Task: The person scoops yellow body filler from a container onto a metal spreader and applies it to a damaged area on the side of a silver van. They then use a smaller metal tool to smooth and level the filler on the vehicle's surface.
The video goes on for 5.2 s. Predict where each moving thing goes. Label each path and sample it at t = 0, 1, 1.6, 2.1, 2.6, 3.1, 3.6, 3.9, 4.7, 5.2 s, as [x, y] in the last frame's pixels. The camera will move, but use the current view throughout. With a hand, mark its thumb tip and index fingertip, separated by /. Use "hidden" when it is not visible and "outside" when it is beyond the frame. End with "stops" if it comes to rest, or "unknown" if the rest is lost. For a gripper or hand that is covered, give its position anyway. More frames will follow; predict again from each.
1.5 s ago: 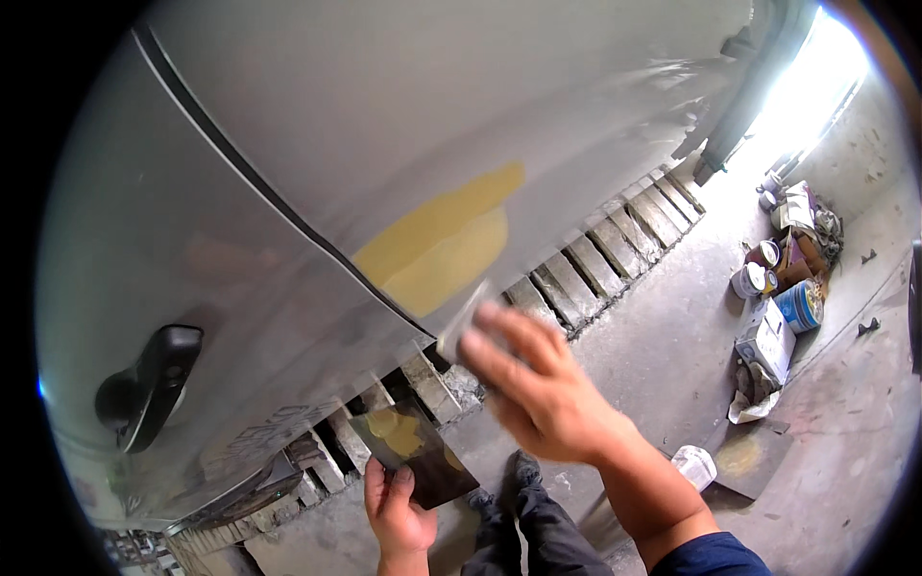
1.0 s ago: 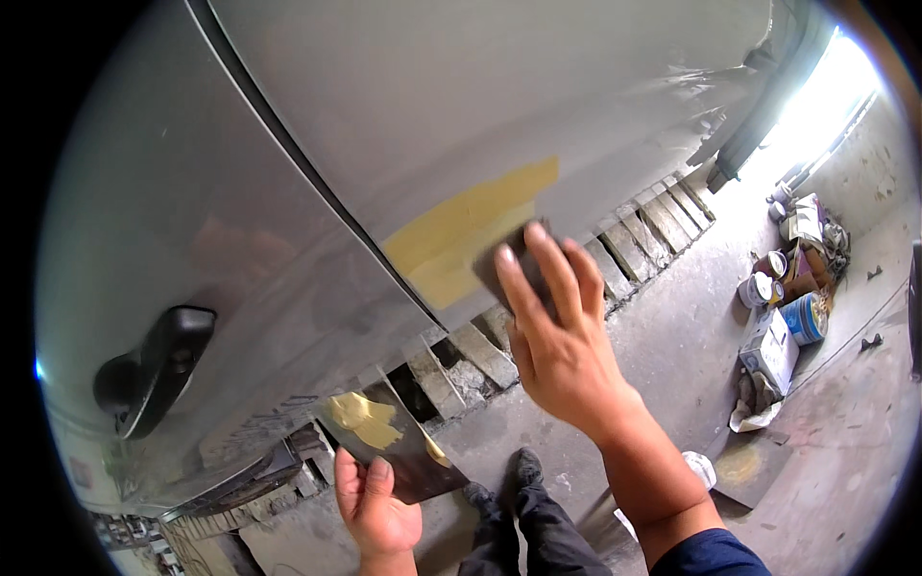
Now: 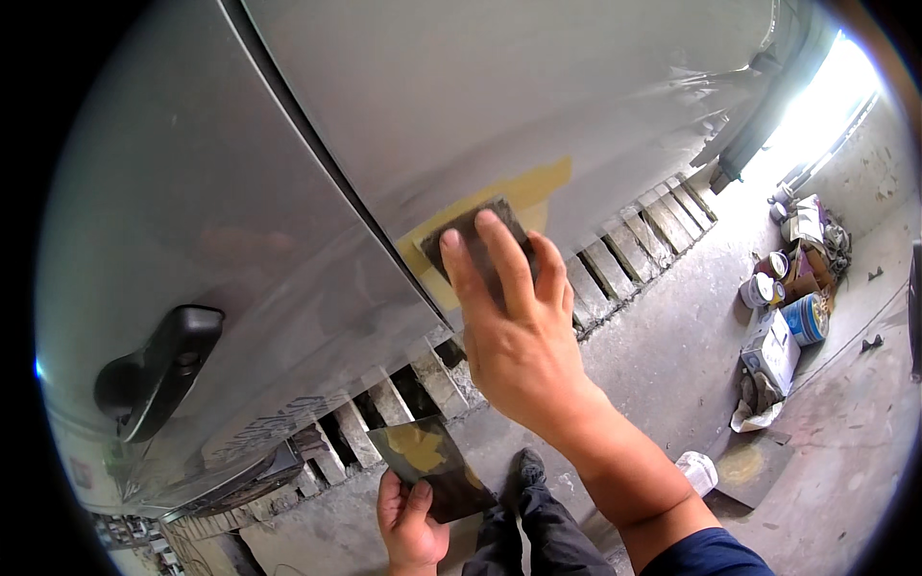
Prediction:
metal plate with yellow filler blob: [431, 467] [434, 468] [435, 464] [436, 461] [422, 459] [409, 438] [414, 433] [444, 421] [363, 403] [309, 374]
thin metal spreader blade: [477, 251] [570, 221] [576, 210] [557, 229] [515, 298] [519, 424] [504, 423] [522, 400] [555, 335] [505, 281]
right hand: [487, 314]/[456, 246] [565, 282]/[553, 213] [580, 271]/[569, 203] [561, 293]/[544, 223] [525, 354]/[504, 297] [533, 468]/[517, 429] [523, 464]/[499, 437] [541, 452]/[524, 415] [551, 374]/[550, 328] [501, 314]/[497, 277]

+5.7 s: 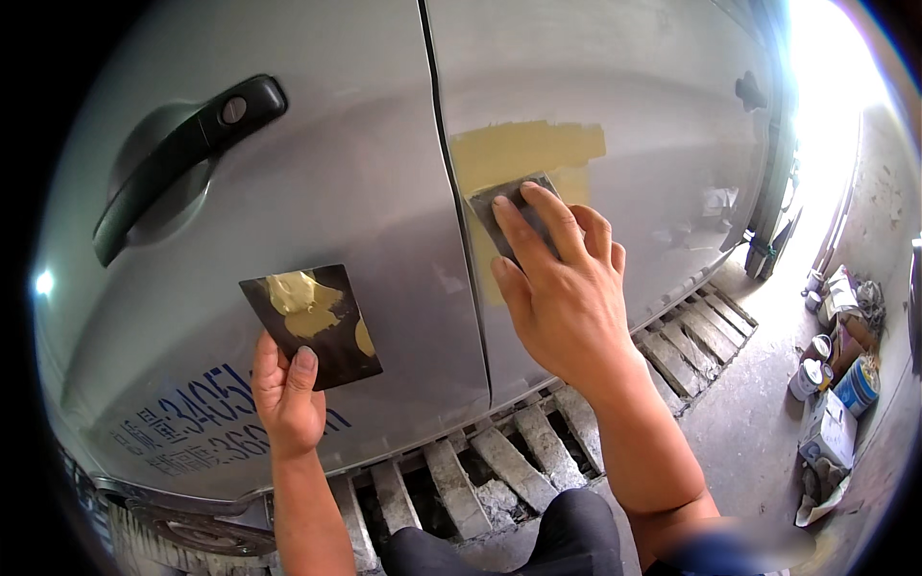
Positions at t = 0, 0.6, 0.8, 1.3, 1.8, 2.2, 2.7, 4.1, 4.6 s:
metal plate with yellow filler blob: [311, 327] [312, 326] [313, 326] [310, 329] [306, 325] [307, 331] [313, 341] [314, 347] [311, 348]
thin metal spreader blade: [520, 222] [525, 226] [517, 221] [513, 223] [518, 255] [521, 286] [526, 314] [506, 243] [517, 312]
left hand: [304, 358]/[290, 306] [304, 354]/[292, 304] [305, 357]/[291, 305] [302, 362]/[286, 310] [300, 361]/[284, 309] [299, 367]/[285, 316] [303, 373]/[291, 326] [311, 378]/[290, 335] [309, 381]/[286, 337]
right hand: [513, 267]/[508, 214] [522, 267]/[514, 214] [517, 269]/[509, 218] [516, 271]/[501, 222] [519, 304]/[504, 258] [520, 330]/[505, 288] [523, 353]/[511, 315] [513, 288]/[501, 229] [515, 352]/[503, 305]

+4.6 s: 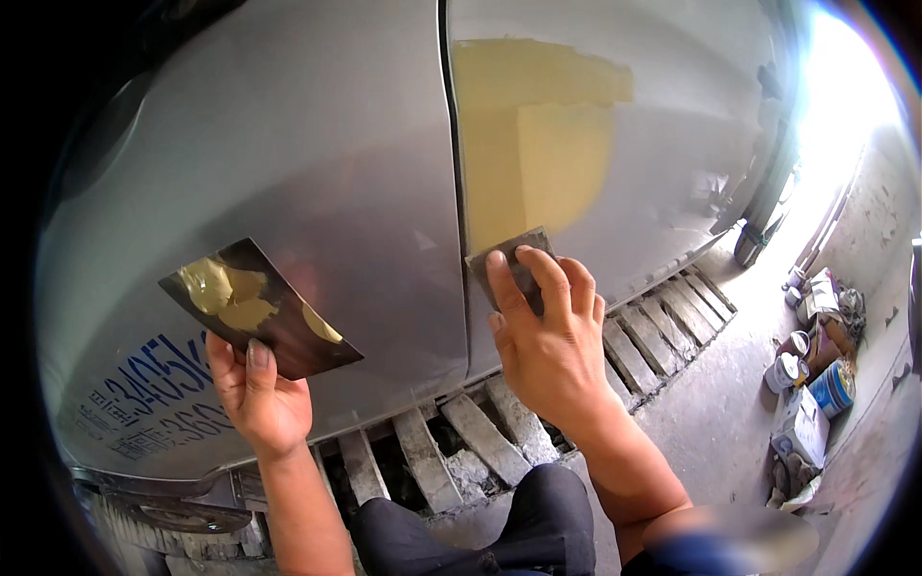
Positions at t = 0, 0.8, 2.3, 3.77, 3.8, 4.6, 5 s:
metal plate with yellow filler blob: [259, 311] [354, 388] [401, 479] [387, 481] [389, 481] [466, 486] [416, 420]
thin metal spreader blade: [513, 272] [494, 392] [378, 398] [367, 404] [369, 404] [462, 406] [551, 440]
left hand: [256, 353]/[229, 298] [338, 425]/[322, 365] [376, 493]/[385, 448] [367, 497]/[374, 458] [367, 497]/[374, 457] [436, 501]/[454, 464] [408, 458]/[384, 403]
right hand: [507, 321]/[498, 263] [504, 438]/[486, 391] [478, 199]/[513, 220] [520, 278]/[477, 221] [521, 285]/[478, 230] [509, 437]/[494, 411] [573, 451]/[576, 408]

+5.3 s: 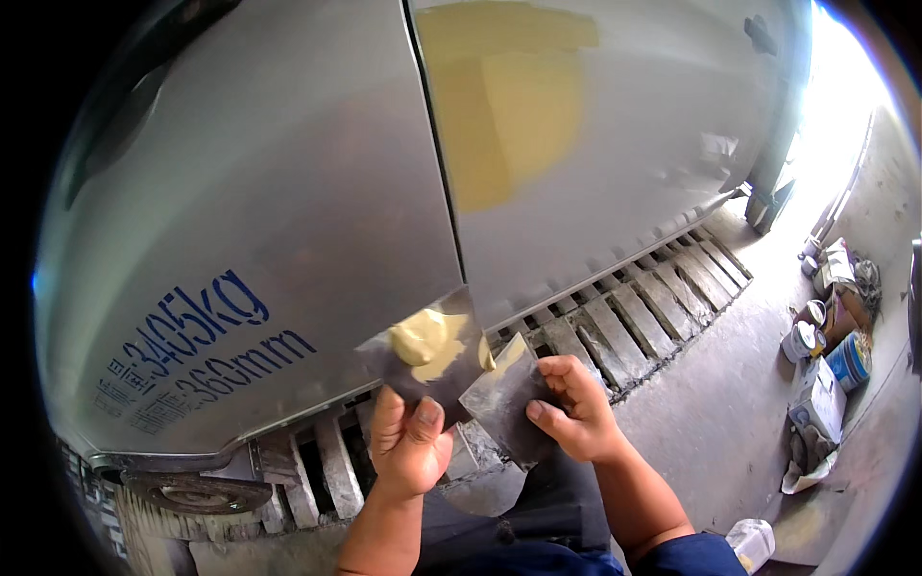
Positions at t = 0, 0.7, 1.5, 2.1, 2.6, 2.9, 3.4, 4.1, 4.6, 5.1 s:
metal plate with yellow filler blob: [431, 356] [470, 412] [438, 342] [289, 274] [292, 274] [292, 274] [294, 273] [290, 275] [287, 277] [379, 291]
thin metal spreader blade: [514, 400] [526, 383] [537, 333] [549, 97] [527, 102] [521, 95] [531, 104] [529, 132] [541, 202] [485, 335]
left hand: [433, 407]/[415, 346] [448, 419]/[449, 374] [424, 382]/[415, 354] [281, 295]/[276, 271] [283, 301]/[277, 272] [282, 299]/[276, 270] [283, 299]/[276, 272] [277, 302]/[273, 273] [274, 301]/[270, 271] [365, 323]/[352, 287]
right hand: [529, 409]/[533, 369] [571, 415]/[533, 395] [544, 378]/[535, 340] [546, 149]/[548, 87] [528, 151]/[528, 87] [518, 149]/[518, 87] [536, 153]/[535, 87] [531, 191]/[522, 129] [539, 250]/[528, 199] [516, 395]/[491, 332]

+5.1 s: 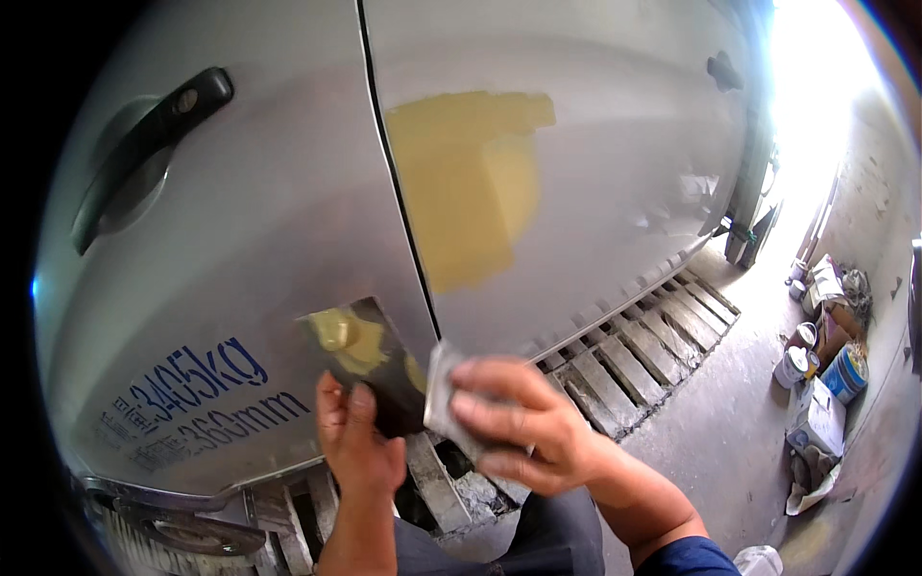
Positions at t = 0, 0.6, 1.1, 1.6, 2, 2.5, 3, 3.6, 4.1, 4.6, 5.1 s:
metal plate with yellow filler blob: [367, 363] [284, 332] [282, 338] [287, 326] [284, 326] [287, 327] [289, 327] [355, 344] [295, 340] [278, 336] [279, 337]
thin metal spreader blade: [458, 403] [482, 166] [483, 251] [504, 314] [513, 209] [480, 317] [492, 286] [484, 350] [532, 361] [546, 181] [527, 182]
left hand: [356, 390]/[344, 358] [277, 353]/[263, 318] [277, 363]/[258, 329] [278, 353]/[263, 321] [277, 353]/[263, 319] [277, 355]/[263, 322] [277, 351]/[266, 318] [342, 373]/[328, 339] [279, 368]/[271, 334] [267, 355]/[263, 324] [269, 359]/[261, 327]
right hand: [488, 454]/[461, 401] [486, 217]/[485, 148] [482, 302]/[473, 244] [501, 350]/[494, 302] [503, 263]/[511, 200] [470, 355]/[467, 305] [487, 323]/[494, 265] [484, 398]/[474, 351] [527, 393]/[528, 354] [545, 223]/[547, 172] [528, 218]/[526, 169]

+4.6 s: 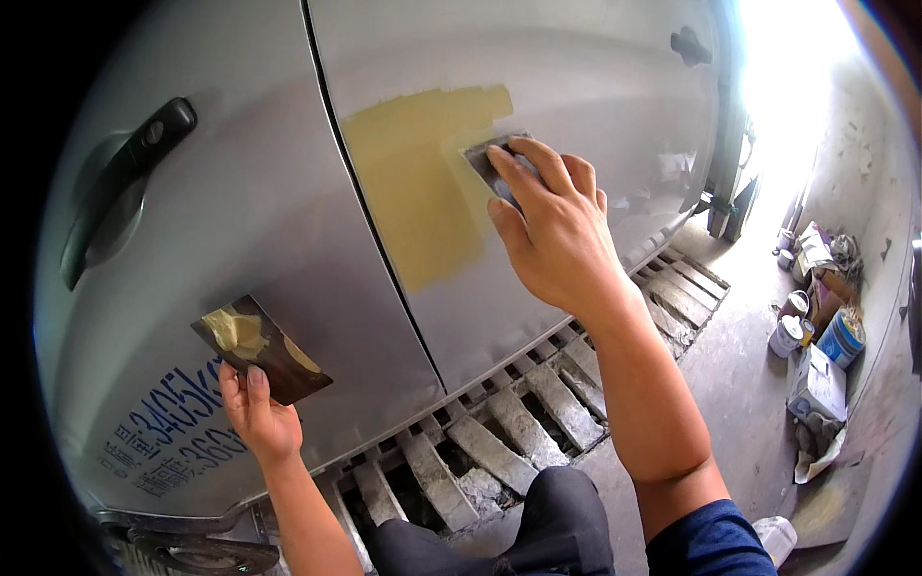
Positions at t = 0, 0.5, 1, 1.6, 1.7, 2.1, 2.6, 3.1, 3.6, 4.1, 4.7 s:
metal plate with yellow filler blob: [261, 350] [262, 351] [262, 351] [262, 354] [263, 354] [262, 355] [258, 358] [258, 357] [359, 354] [260, 349] [262, 357]
thin metal spreader blade: [504, 170] [486, 173] [479, 156] [491, 170] [500, 153] [487, 149] [495, 205] [513, 260] [460, 388] [533, 134] [470, 206]
left hand: [252, 370]/[246, 340] [254, 373]/[245, 343] [255, 374]/[243, 343] [254, 375]/[245, 344] [254, 375]/[243, 344] [253, 375]/[243, 345] [250, 381]/[237, 349] [249, 377]/[239, 346] [350, 380]/[334, 346] [253, 371]/[242, 343] [258, 381]/[241, 350]
right hand: [507, 211]/[505, 161] [490, 208]/[484, 160] [486, 198]/[481, 150] [498, 203]/[494, 157] [504, 190]/[499, 145] [497, 192]/[490, 142] [504, 253]/[490, 202] [513, 300]/[503, 258] [477, 443]/[448, 398] [530, 161]/[534, 117] [473, 254]/[462, 199]

